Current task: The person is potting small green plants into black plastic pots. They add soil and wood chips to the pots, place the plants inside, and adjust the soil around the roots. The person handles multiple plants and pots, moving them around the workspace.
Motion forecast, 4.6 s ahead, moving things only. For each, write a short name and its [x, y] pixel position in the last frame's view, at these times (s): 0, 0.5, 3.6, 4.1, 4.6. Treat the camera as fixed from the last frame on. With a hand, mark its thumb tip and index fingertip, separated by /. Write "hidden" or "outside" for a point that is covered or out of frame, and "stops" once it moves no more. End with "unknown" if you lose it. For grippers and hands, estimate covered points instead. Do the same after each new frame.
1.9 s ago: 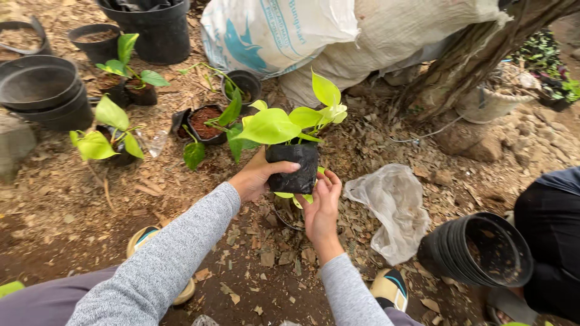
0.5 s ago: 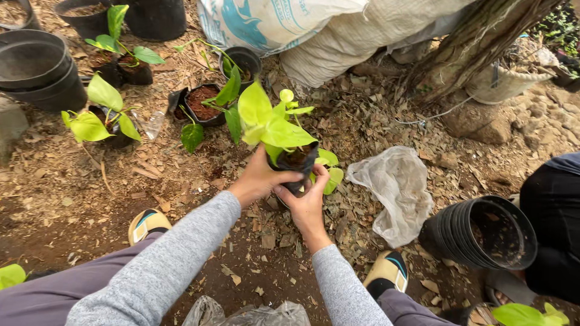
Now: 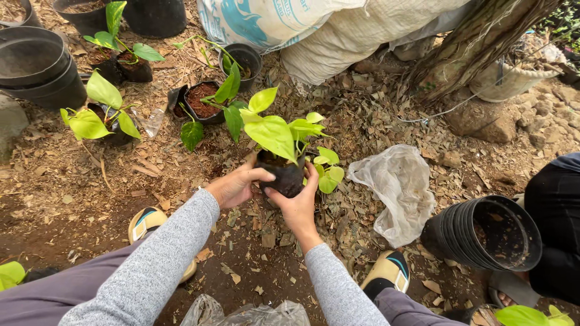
lime-green plant in black polybag: [281, 163] [241, 167] [234, 175] stops
left hand: [268, 176]/[269, 154] [238, 171]/[235, 160] [234, 145]/[233, 125] [207, 152]/[208, 133] [213, 165]/[216, 151]
right hand: [267, 189]/[306, 161] [309, 214]/[313, 222] unknown

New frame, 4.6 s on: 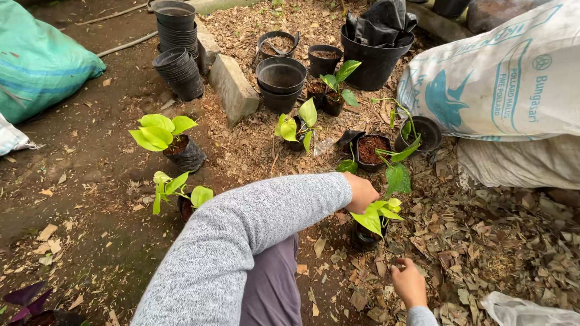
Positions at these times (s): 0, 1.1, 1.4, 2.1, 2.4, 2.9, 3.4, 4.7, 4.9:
black plastic pot: hidden hidden hidden hidden outside outside outside [512, 319] [432, 289]
left hand: [362, 211]/[368, 200] [343, 202]/[346, 198] [341, 200]/[345, 196] [326, 215]/[326, 214] [352, 256]/[342, 252] [364, 233]/[345, 232] [425, 313]/[420, 296] [420, 272]/[408, 261] [404, 257]/[388, 248]
right hand: [391, 262]/[397, 256] [376, 236]/[387, 242] [376, 238]/[381, 246] [392, 248]/[393, 253] [388, 246]/[389, 252] [381, 236]/[389, 238] outside outside [431, 306]/[435, 305]

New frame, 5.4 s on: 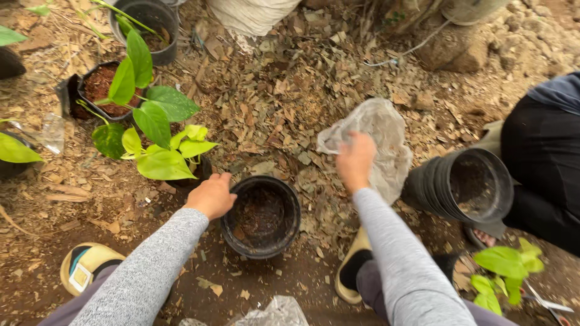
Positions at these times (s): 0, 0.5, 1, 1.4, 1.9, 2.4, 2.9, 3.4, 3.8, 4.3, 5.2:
black plastic pot: [260, 217] [260, 217] [236, 225] [218, 200] [214, 196] [236, 205] [244, 155] [252, 124] [256, 145] [257, 188] [251, 186]
translucent white plastic bag: [373, 145] [359, 143] [288, 109] [252, 122] [263, 125] [334, 128] [321, 194] [313, 197] [324, 160] [343, 120] [318, 72]
left hand: [233, 195]/[226, 178] [240, 200]/[238, 190] [215, 203]/[216, 201] [204, 182]/[203, 181] [193, 177]/[190, 180] [213, 189]/[207, 187] [200, 155]/[199, 164] [211, 140]/[215, 145] [214, 153]/[218, 158] [227, 172]/[227, 170] [257, 174]/[253, 162]
right hand: [341, 146]/[348, 133] [363, 138]/[372, 127] [289, 101]/[290, 93] [237, 142]/[230, 111] [265, 118]/[254, 111] [323, 111]/[319, 102] [305, 206]/[297, 183] [289, 195]/[304, 176] [319, 148]/[321, 137] [334, 112]/[339, 98] [313, 78]/[323, 62]

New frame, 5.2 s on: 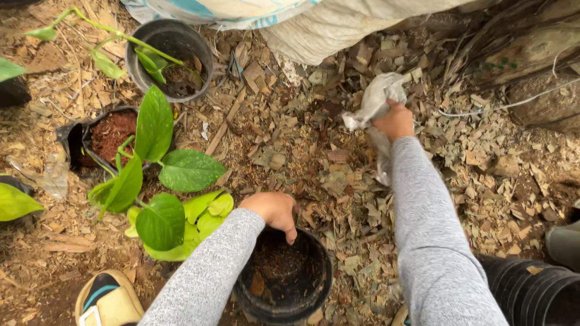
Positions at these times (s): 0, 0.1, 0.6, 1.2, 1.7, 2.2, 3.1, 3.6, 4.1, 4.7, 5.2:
translucent white plastic bag: [379, 110] [387, 121] [372, 198] [416, 201] [360, 161] [382, 172] [393, 243] [421, 208] [417, 206] [449, 202] [463, 165]
left hand: [289, 242]/[284, 215] [289, 242]/[287, 213] [279, 207]/[284, 186] [289, 220]/[293, 205] [284, 212]/[283, 206] [282, 205]/[285, 195] [291, 201]/[292, 193] [294, 198]/[302, 182] [284, 204]/[292, 190] [295, 200]/[304, 178] [301, 207]/[311, 185]
right hand: [370, 116]/[386, 94] [372, 119]/[387, 105] [352, 207]/[359, 170] [425, 199]/[396, 162] [337, 182]/[353, 133] [356, 162]/[367, 142] [376, 252]/[374, 235] [399, 208]/[410, 179] [414, 199]/[416, 183] [432, 180]/[422, 168] [444, 157]/[452, 140]

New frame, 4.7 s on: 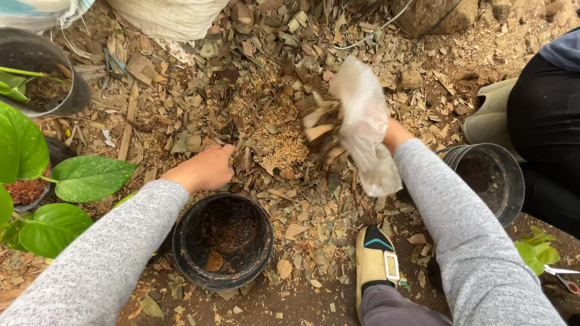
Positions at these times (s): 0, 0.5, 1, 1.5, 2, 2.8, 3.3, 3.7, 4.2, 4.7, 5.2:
black plastic pot: [223, 241] [223, 241] [223, 241] [223, 241] [223, 241] [232, 245] [250, 225] [246, 221] [250, 227] [242, 232] [243, 239]
translucent white plastic bag: [365, 122] [372, 87] [334, 68] [364, 85] [342, 103] [294, 135] [353, 116] [363, 117] [315, 153] [272, 200] [322, 153]
left hand: [228, 170]/[232, 148] [233, 173]/[238, 151] [228, 185]/[233, 164] [235, 186]/[237, 172] [214, 190]/[226, 177] [211, 205]/[221, 194] [215, 202]/[218, 206] [210, 200]/[212, 210] [214, 207]/[223, 199] [208, 206]/[217, 186] [246, 236]/[258, 211]
right hand: [344, 108]/[336, 101] [354, 86]/[356, 69] [309, 87]/[336, 60] [337, 83]/[332, 72] [319, 113]/[313, 117] [286, 152]/[271, 124] [321, 123]/[318, 99] [335, 116]/[328, 94] [300, 178]/[283, 152] [269, 218]/[248, 184] [306, 158]/[287, 130]

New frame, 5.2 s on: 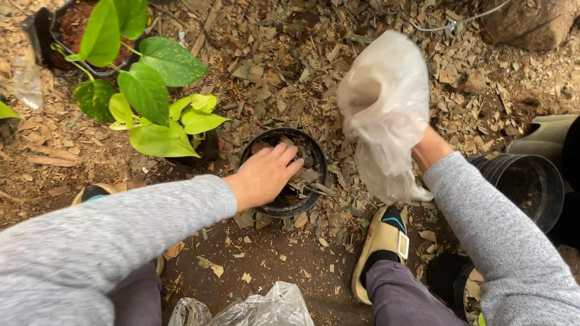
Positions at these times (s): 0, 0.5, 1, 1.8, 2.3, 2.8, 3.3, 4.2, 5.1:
translucent white plastic bag: [385, 113] [421, 114] [438, 119] [299, 173] [352, 137] [318, 108] [374, 107] [397, 118] [366, 169]
left hand: [278, 176]/[295, 157] [271, 192]/[286, 170] [310, 194]/[311, 184] [276, 100]/[277, 82] [253, 133]/[255, 121] [261, 203]/[271, 186] [261, 165]/[269, 156] [259, 204]/[270, 186] [203, 160]/[201, 170]
right hand: [370, 111]/[356, 83] [408, 106]/[395, 77] [419, 114]/[408, 83] [279, 180]/[279, 175] [337, 138]/[321, 137] [311, 122]/[310, 107] [351, 103]/[344, 93] [370, 113]/[363, 91] [351, 112]/[353, 80]

